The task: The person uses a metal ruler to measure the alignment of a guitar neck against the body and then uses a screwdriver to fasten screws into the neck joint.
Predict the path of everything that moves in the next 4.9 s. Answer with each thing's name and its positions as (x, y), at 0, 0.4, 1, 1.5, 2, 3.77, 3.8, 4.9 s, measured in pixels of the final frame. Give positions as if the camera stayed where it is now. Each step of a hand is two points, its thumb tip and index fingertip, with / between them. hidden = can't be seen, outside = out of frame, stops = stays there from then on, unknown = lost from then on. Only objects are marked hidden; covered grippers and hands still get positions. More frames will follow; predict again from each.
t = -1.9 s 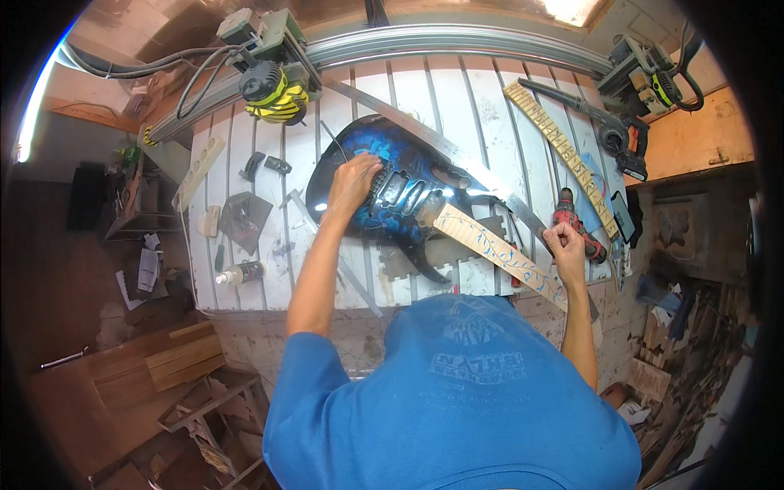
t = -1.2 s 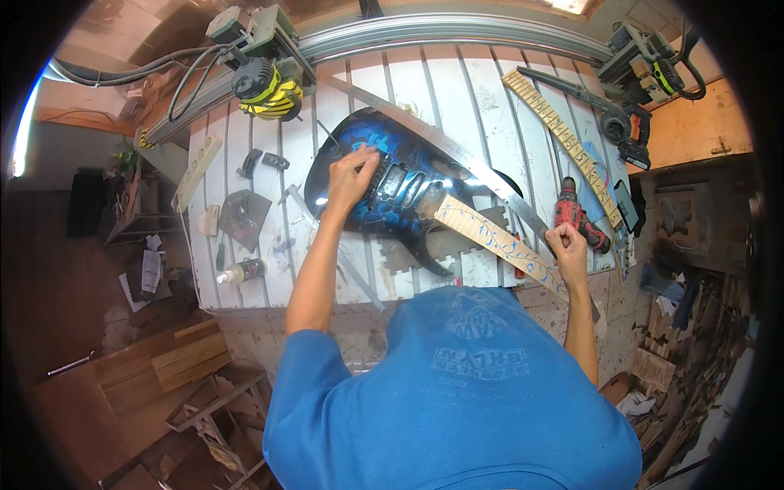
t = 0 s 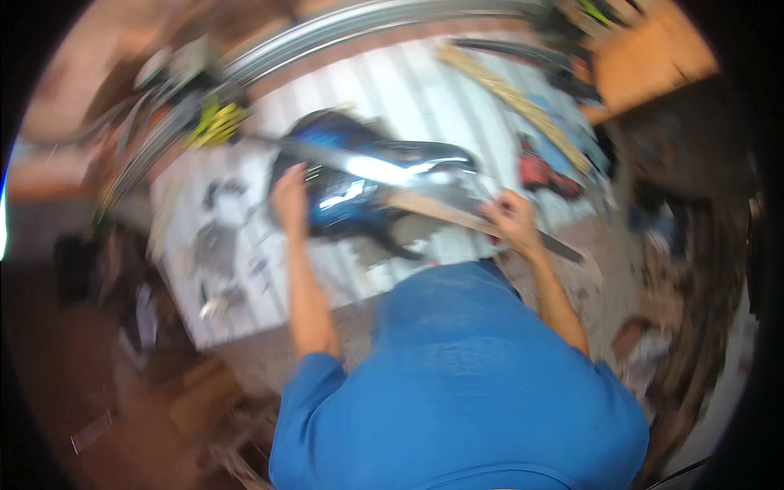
long steel ruler: (410, 181) (411, 187) (388, 173) (388, 171) (385, 171) (374, 187) (375, 187) (406, 196)
left hand: (296, 172)/(301, 167) (271, 158)/(278, 158) (289, 169)/(290, 168) (296, 172)/(285, 169) (292, 164)/(286, 181) (289, 174)/(287, 181) (289, 174)/(287, 181) (277, 172)/(271, 174)
right hand: (481, 207)/(493, 216) (444, 200)/(457, 197) (464, 197)/(474, 202) (470, 196)/(479, 201) (473, 200)/(484, 205) (460, 212)/(469, 208) (460, 212)/(468, 208) (549, 231)/(559, 224)

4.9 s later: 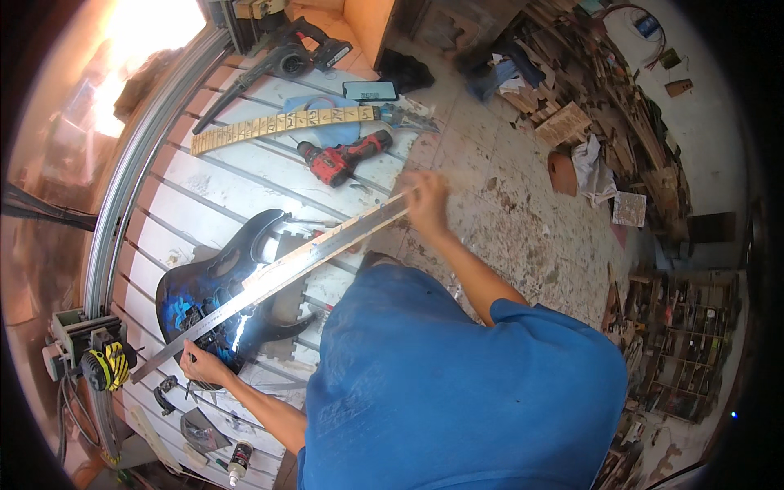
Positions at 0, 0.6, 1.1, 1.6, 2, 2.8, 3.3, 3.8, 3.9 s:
long steel ruler: (272, 281) (274, 282) (272, 282) (272, 282) (263, 286) (249, 286) stops
left hand: (185, 341)/(185, 344) (184, 342)/(185, 346) (183, 342)/(185, 348) (184, 342)/(185, 347) (188, 345)/(187, 346) (196, 331)/(196, 335) stops
right hand: (406, 190)/(408, 176) (440, 186)/(438, 177) (439, 187)/(435, 176) (437, 188)/(434, 177) (435, 182)/(434, 173) (449, 172)/(447, 161) stops

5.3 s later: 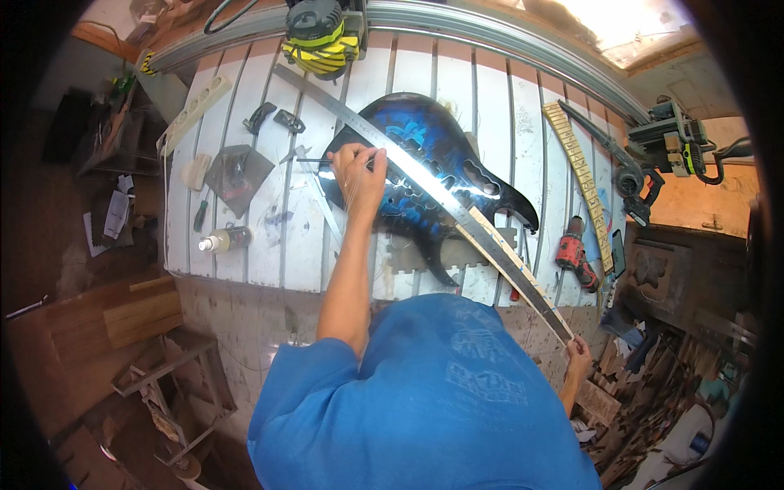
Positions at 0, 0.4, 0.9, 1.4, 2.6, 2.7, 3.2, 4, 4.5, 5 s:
long steel ruler: (442, 198) (460, 204) (505, 190) (540, 197) (538, 214) stops
left hand: (385, 153)/(378, 153) (382, 147)/(373, 149) (410, 167)/(384, 145) (440, 224)/(415, 189) (454, 253)/(443, 218) (455, 253)/(444, 219) (459, 257)/(448, 222) (449, 210)/(440, 204) (446, 210)/(441, 210) (456, 251)/(472, 213)
right hand: (569, 341)/(575, 336) (529, 293)/(540, 277) (554, 273)/(560, 264) (564, 270)/(576, 260) (521, 292)/(525, 254) (527, 295)/(530, 255) (540, 298)/(542, 258) (509, 292)/(517, 262) (508, 293)/(515, 262) (511, 299)/(517, 266)

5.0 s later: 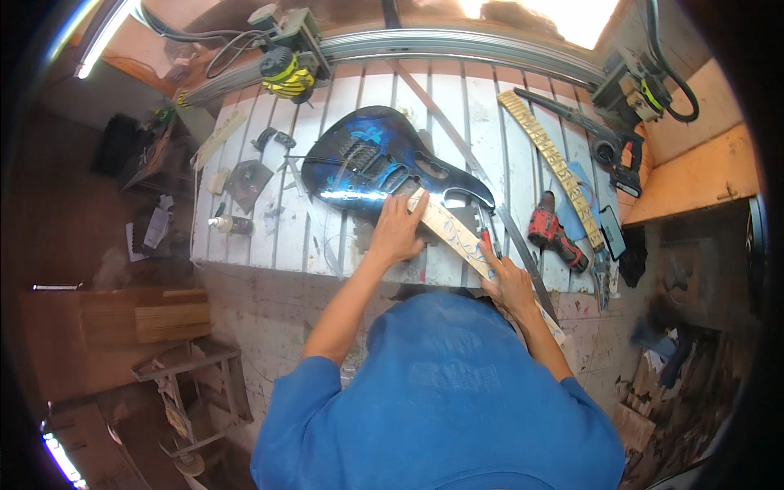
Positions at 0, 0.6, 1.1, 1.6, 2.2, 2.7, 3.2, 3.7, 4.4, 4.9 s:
blue electric guitar with pale neck: (407, 191) (414, 202) (416, 199) (414, 199) (414, 135) (364, 117) (361, 127) (356, 126) (369, 120) (362, 110)
left hand: (419, 234)/(426, 196) (414, 227)/(421, 184) (421, 228)/(426, 184) (418, 226)/(422, 181) (408, 169)/(406, 121) (373, 150)/(370, 114) (375, 161)/(364, 126) (367, 154)/(364, 119) (367, 150)/(364, 119) (360, 150)/(363, 116)
right hand: (485, 283)/(482, 245) (486, 286)/(483, 247) (497, 283)/(492, 245) (497, 285)/(492, 247) (513, 153)/(527, 154) (415, 51)/(406, 37) (363, 52)/(357, 42) (414, 81)/(425, 93) (380, 142)/(362, 89) (375, 140)/(353, 77)

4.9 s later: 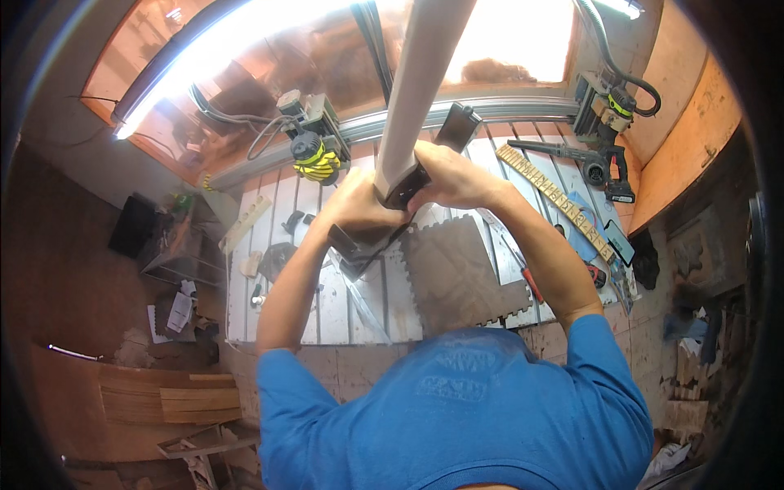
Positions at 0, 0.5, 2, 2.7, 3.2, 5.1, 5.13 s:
blue electric guitar with pale neck: (398, 184) (421, 189) (422, 190) (422, 183) (421, 185) (418, 192) (417, 191)
left hand: (405, 218)/(400, 188) (428, 223)/(428, 188) (399, 136)/(455, 126) (442, 167)/(464, 137) (443, 163)/(460, 133) (436, 229)/(433, 192) (435, 228)/(432, 191)
right hand: (418, 207)/(394, 154) (439, 210)/(415, 159) (448, 148)/(432, 134) (467, 152)/(438, 134) (465, 153)/(432, 140) (412, 86)/(429, 85) (414, 86)/(432, 86)

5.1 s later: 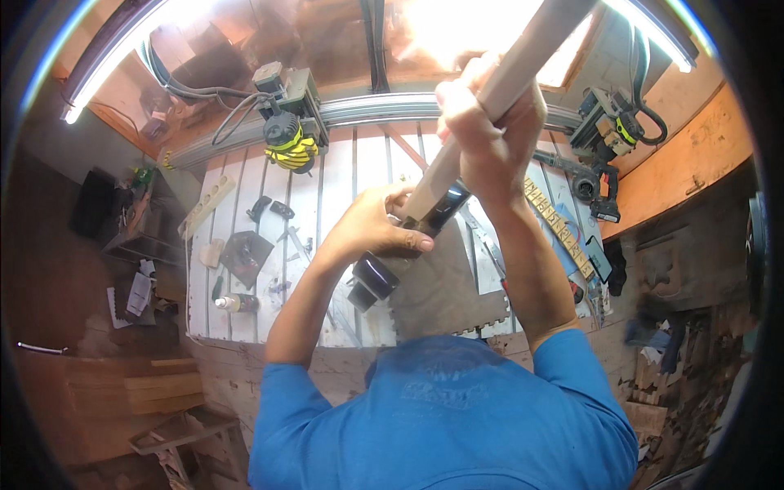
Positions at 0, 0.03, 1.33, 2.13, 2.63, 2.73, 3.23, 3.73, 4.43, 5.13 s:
blue electric guitar with pale neck: (423, 214) (421, 213) (403, 224) (400, 223) (401, 218) (400, 215) (392, 210) (422, 214) (423, 227) (417, 231)
left hand: (431, 251)/(427, 202) (430, 250)/(426, 201) (430, 287)/(414, 241) (419, 276)/(396, 230) (415, 275)/(393, 230) (415, 271)/(390, 224) (371, 175)/(417, 132) (454, 208)/(503, 154) (423, 162)/(504, 150) (386, 128)/(485, 143)
right hand: (449, 89)/(472, 94) (451, 90)/(474, 96) (523, 89)/(524, 88) (540, 120)/(467, 95) (503, 131)/(445, 114) (454, 147)/(432, 122) (459, 158)/(428, 134) (538, 195)/(486, 139) (529, 203)/(486, 154) (526, 182)/(458, 168)

